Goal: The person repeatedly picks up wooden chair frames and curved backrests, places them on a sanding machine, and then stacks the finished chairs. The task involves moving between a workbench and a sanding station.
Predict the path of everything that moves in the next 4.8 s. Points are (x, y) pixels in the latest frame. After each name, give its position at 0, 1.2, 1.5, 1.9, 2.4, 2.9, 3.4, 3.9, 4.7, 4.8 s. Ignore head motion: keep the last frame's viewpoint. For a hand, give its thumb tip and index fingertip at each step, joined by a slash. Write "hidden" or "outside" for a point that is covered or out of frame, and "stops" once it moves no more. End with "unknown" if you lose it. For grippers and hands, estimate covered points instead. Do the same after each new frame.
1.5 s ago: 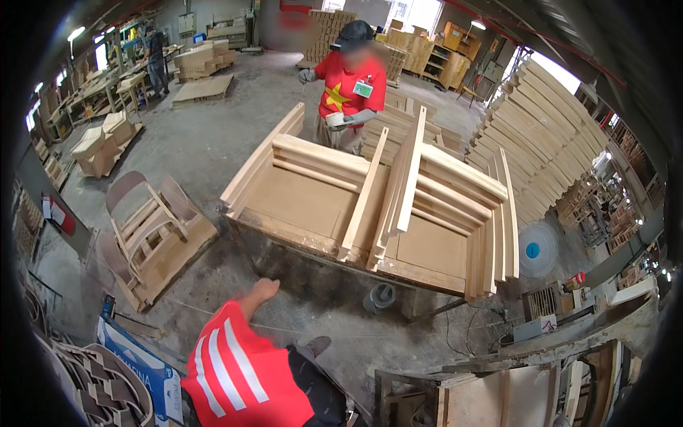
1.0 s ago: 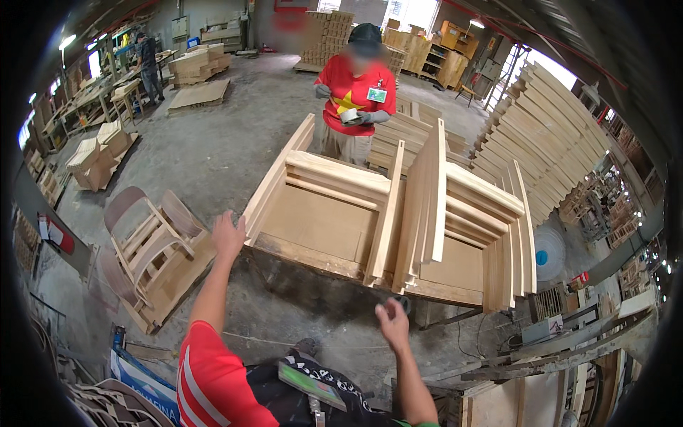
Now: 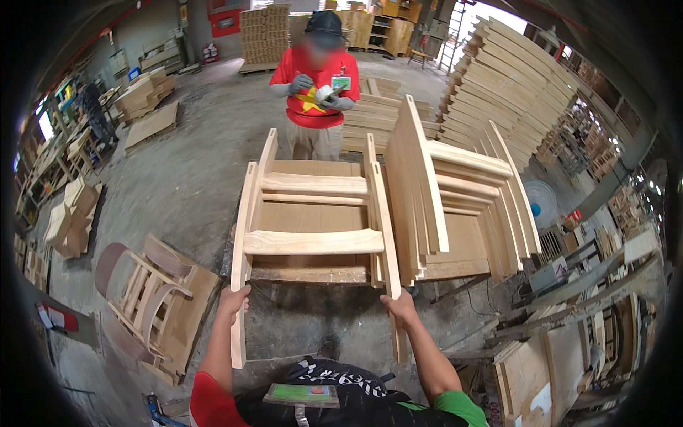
light wooden H-shaped chair frame: (314, 242) outside (526, 414) (528, 411) (526, 421) outside outside outside (525, 411) (525, 411)
left hand: (250, 291)/(247, 295) (443, 394)/(439, 391) (493, 381)/(488, 379) (499, 382)/(508, 362) (505, 420)/(516, 410) outside outside outside unknown
right hand: (379, 298)/(388, 297) outside outside outside outside unknown

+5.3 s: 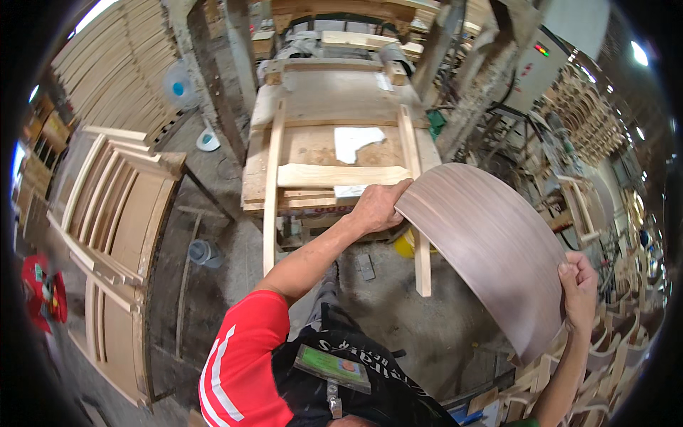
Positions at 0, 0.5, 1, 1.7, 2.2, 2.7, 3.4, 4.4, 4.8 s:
curved brown veneer backrest: (491, 237) (386, 119) (344, 68) (344, 84) (347, 85) (343, 90) (349, 89) (343, 84) (345, 81)
left hand: (405, 211)/(411, 180) (299, 138)/(296, 112) (280, 86)/(274, 74) (281, 99)/(274, 87) (282, 96)/(277, 84) (280, 98)/(274, 84) (284, 98)/(277, 83) (281, 99)/(275, 86) (280, 105)/(271, 94)
right hand: (563, 266)/(564, 263) (465, 164)/(486, 132) (417, 86)/(423, 83) (412, 103)/(417, 96) (418, 109)/(420, 100) (413, 102)/(416, 95) (417, 107)/(421, 99) (440, 66)/(449, 63) (402, 87)/(415, 81)

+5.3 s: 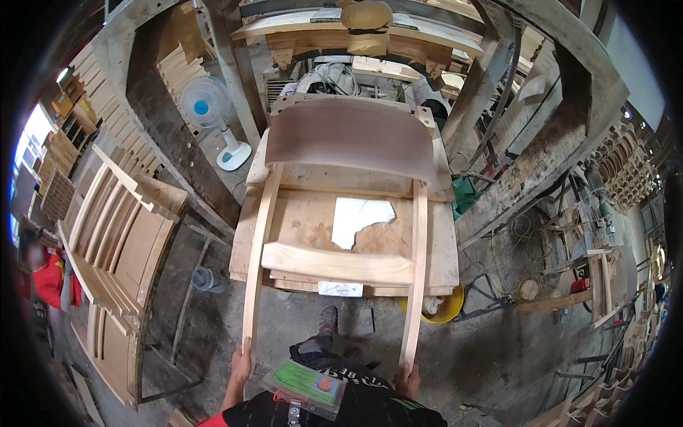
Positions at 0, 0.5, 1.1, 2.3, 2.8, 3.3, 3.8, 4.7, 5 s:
light wooden H-shaped chair frame: (337, 265) (355, 196) (355, 163) stops
curved brown veneer backrest: (350, 135) (359, 85) (357, 69) (355, 77) (355, 79) (357, 85) (353, 87) stops
left hand: (250, 337)/(252, 343) (271, 281)/(277, 288) (272, 239)/(275, 250) (270, 240)/(275, 252) (270, 240)/(275, 253) (270, 239)/(275, 251) (269, 239)/(273, 251) (268, 239)/(275, 252) (266, 231)/(279, 248)
right hand: (405, 363)/(403, 367) (438, 281)/(437, 285) (428, 255)/(433, 260) (426, 255)/(431, 260) (428, 256)/(432, 261) (431, 255)/(435, 260) (431, 253)/(435, 258) (432, 252)/(422, 258) (435, 252)/(421, 256)

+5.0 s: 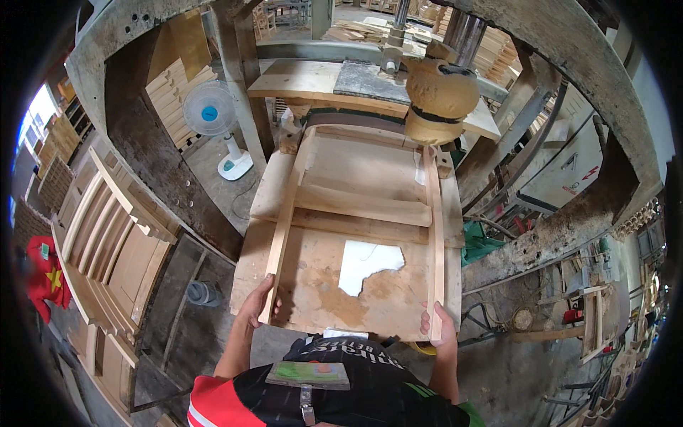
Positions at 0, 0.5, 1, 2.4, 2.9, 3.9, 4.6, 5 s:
light wooden H-shaped chair frame: (363, 206) (362, 206) (365, 206) (363, 207) (359, 218) (353, 259) (353, 274) (356, 299)
curved brown veneer backrest: (368, 127) (359, 123) (368, 123) (373, 123) (374, 126) (367, 145) (367, 157) (376, 168)
left hand: (269, 275)/(281, 292) (270, 275)/(280, 292) (270, 275)/(281, 293) (267, 275)/(277, 291) (252, 285)/(263, 300) (254, 348)/(260, 358) (292, 238)/(278, 242) (283, 265)/(272, 257)
right hand: (438, 302)/(424, 304) (439, 301)/(427, 309) (436, 302)/(423, 307) (437, 300)/(425, 308) (437, 316)/(422, 323) (423, 367)/(414, 371) (415, 330)/(421, 325) (417, 337)/(424, 328)

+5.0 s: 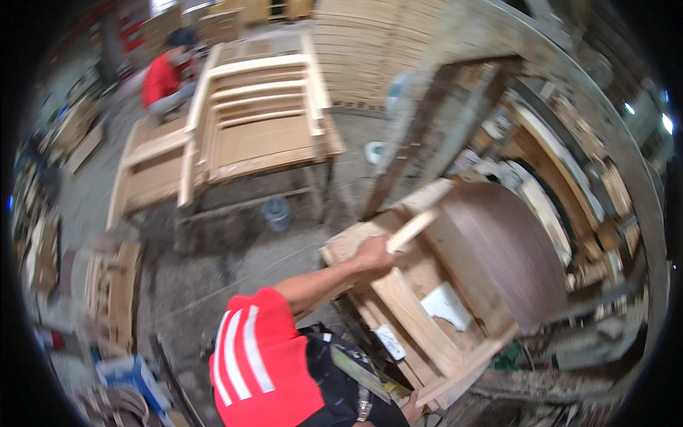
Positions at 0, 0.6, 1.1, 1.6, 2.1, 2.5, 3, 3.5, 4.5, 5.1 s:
light wooden H-shaped chair frame: (416, 322) (358, 348) (217, 279) (69, 233) (52, 177) (43, 185) hidden hidden (70, 268) (86, 272)
curved brown veneer backrest: (510, 248) (461, 264) (176, 42) hidden hidden hidden hidden hidden (64, 219) (78, 230)
left hand: (401, 254)/(394, 242) (292, 299)/(281, 280) (115, 254)/(114, 238) (27, 241)/(28, 236) (41, 223)/(46, 222) (39, 240)/(44, 241) unknown
right hand: (417, 387)/(425, 385) (398, 357)/(410, 350) (359, 293)/(378, 275) (197, 194)/(213, 189) (142, 59)/(152, 49) (86, 79)/(89, 68) (48, 176)/(50, 170) (49, 247)/(51, 243) (66, 209)/(70, 211) (78, 220)/(80, 222)

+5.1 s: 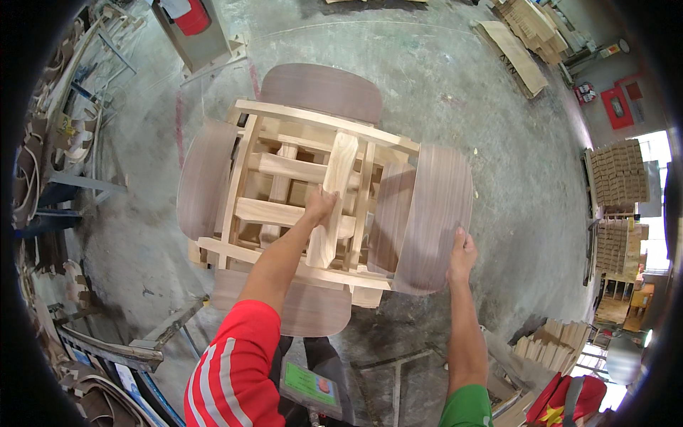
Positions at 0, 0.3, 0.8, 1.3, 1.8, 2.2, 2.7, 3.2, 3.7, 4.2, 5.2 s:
light wooden H-shaped chair frame: (333, 199) (330, 201) (334, 203) (326, 200) (326, 199) (311, 205) stops
curved brown veneer backrest: (438, 219) (425, 215) (428, 215) (421, 212) (417, 211) (417, 220) stops
left hand: (339, 191)/(327, 186) (337, 197)/(325, 189) (340, 203)/(326, 192) (332, 201)/(316, 188) (313, 254)/(304, 240) (262, 317)/(254, 300) outside outside outside outside outside
right hand: (460, 227)/(454, 235) (451, 227)/(445, 237) (455, 226)/(448, 229) (449, 223)/(442, 233) (437, 233)/(450, 234) (373, 340)/(380, 340) (353, 324)/(356, 325) (278, 396)/(288, 386) outside outside outside

